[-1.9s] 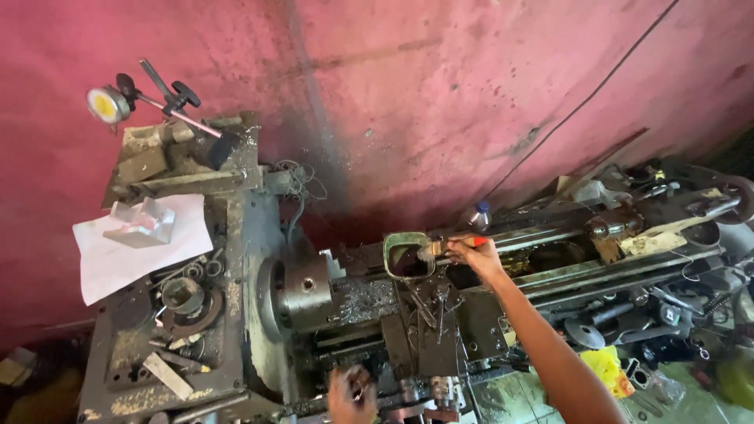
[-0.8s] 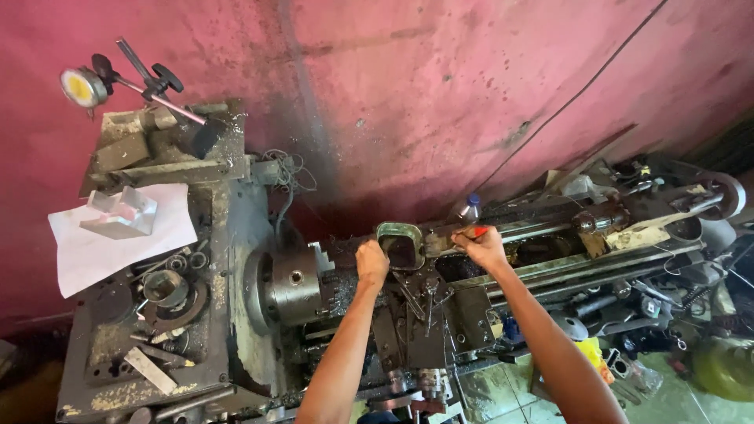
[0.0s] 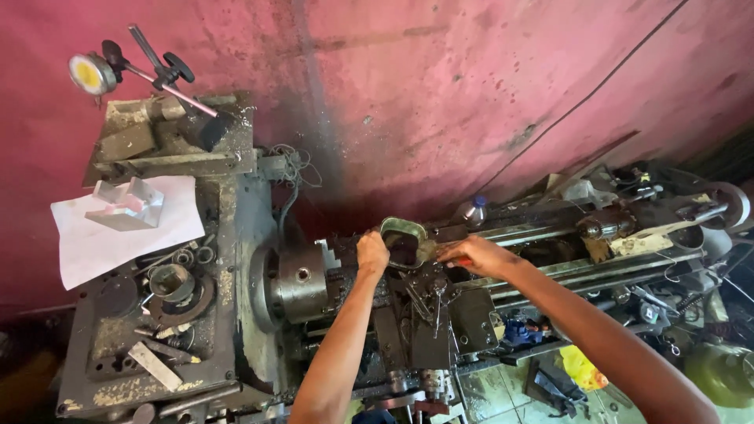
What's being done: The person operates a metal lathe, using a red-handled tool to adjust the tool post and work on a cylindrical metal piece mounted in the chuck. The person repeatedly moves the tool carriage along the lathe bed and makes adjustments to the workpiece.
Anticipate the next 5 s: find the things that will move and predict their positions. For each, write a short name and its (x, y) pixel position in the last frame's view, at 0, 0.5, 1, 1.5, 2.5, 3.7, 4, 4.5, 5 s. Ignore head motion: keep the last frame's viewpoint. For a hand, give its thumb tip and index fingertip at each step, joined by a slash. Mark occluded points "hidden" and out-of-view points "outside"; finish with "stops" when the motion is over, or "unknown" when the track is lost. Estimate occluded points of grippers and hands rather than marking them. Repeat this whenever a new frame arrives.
red-handled paint brush: (441, 254) (455, 237) (474, 238) (549, 269) (525, 338) (416, 271) (371, 237) (369, 235) (361, 235)
green square plastic container: (403, 243) (403, 244) (403, 241) (457, 217) (484, 335) stops
left hand: (379, 245)/(378, 245) (387, 258)/(384, 257) (388, 254)/(382, 254) (437, 230)/(425, 221) (459, 350)/(453, 336) (336, 275)/(307, 258) (324, 266)/(298, 251) stops
right hand: (460, 269)/(446, 267) (449, 241)/(451, 233) (471, 239)/(477, 235) (554, 272)/(559, 269) (527, 341)/(530, 336) (408, 273)/(416, 261) (367, 243)/(369, 242) (360, 239)/(365, 238) (354, 241)/(361, 241)

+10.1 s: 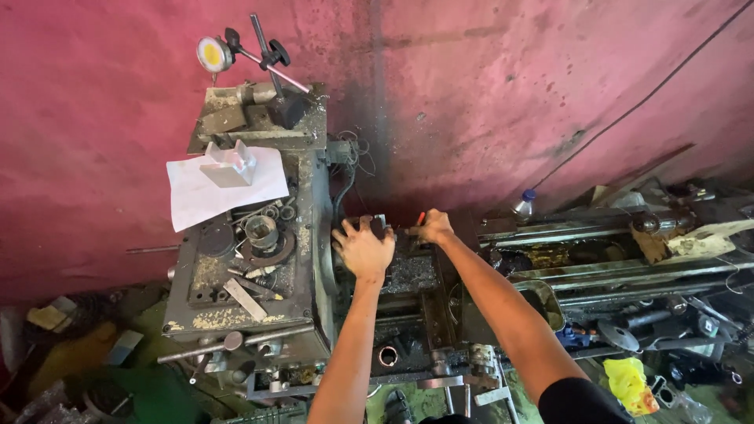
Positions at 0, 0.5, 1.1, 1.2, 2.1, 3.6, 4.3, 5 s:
right hand: (405, 234)/(415, 234) (419, 234)/(421, 234) (404, 229)/(412, 231) (417, 229)/(425, 229) (417, 238)/(418, 236) (412, 218)/(418, 220) (419, 218)/(430, 216) (411, 221)/(420, 222)

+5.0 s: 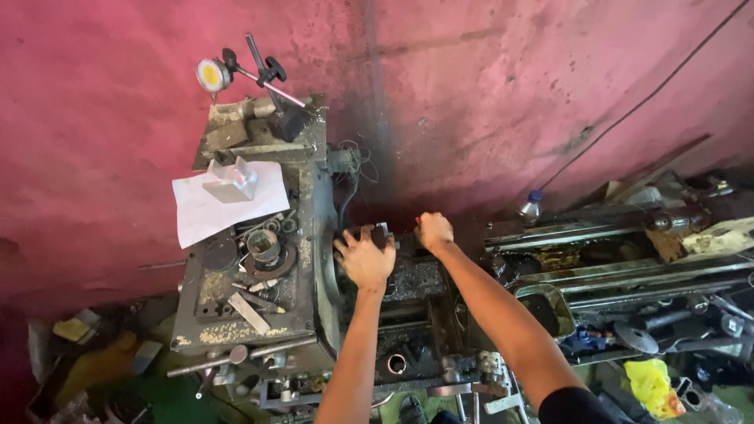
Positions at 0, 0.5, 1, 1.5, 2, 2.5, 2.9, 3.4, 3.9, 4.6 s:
red-handled paint brush: (418, 223) (417, 224) (421, 221) (420, 221) (421, 221) (409, 236) stops
right hand: (414, 226)/(424, 226) (413, 227)/(422, 228) (418, 222)/(426, 222) (417, 225)/(428, 220) (418, 222)/(428, 224) (406, 241)/(407, 239) (405, 243)/(410, 241) (399, 237)/(404, 238) stops

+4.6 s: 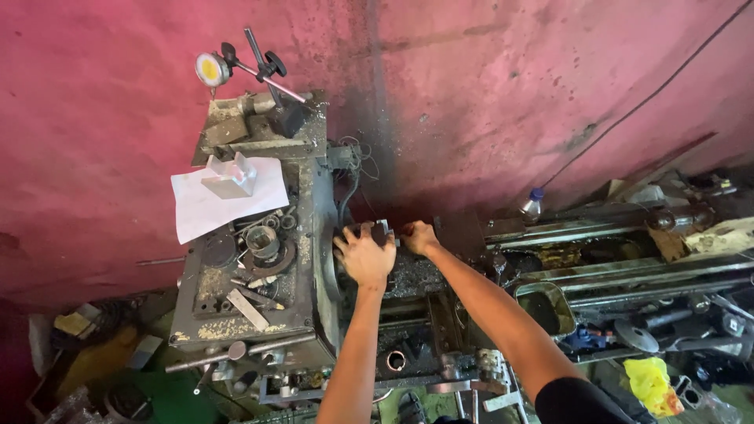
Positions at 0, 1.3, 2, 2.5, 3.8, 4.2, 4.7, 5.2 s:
red-handled paint brush: (408, 231) (405, 228) (397, 222) (399, 228) (424, 218) stops
right hand: (398, 234)/(401, 233) (396, 235)/(400, 235) (390, 227)/(389, 225) (390, 232)/(389, 230) (420, 224)/(426, 223) stops

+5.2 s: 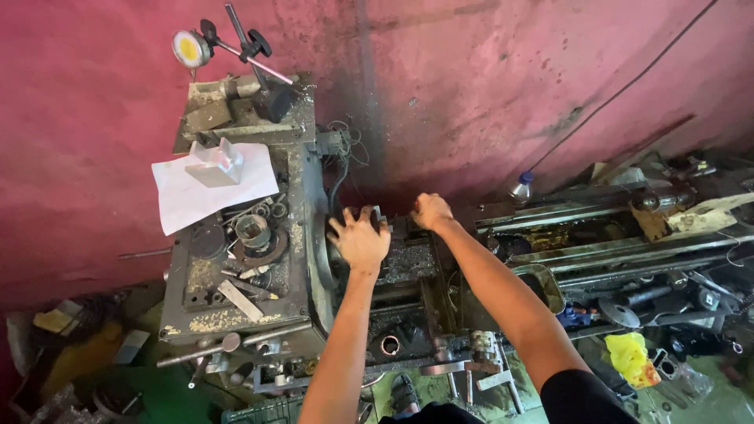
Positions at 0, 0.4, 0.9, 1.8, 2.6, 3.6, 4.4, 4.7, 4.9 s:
red-handled paint brush: (416, 208) (414, 210) (413, 210) (415, 205) (418, 209) (415, 215) (413, 229) (409, 218) (411, 216)
right hand: (411, 213)/(420, 211) (408, 215)/(412, 216) (408, 219)/(413, 216) (411, 205)/(420, 205) (414, 203)/(423, 205) (415, 220)/(422, 227) (410, 241)/(421, 241) (412, 225)/(416, 223) (411, 221)/(417, 221)

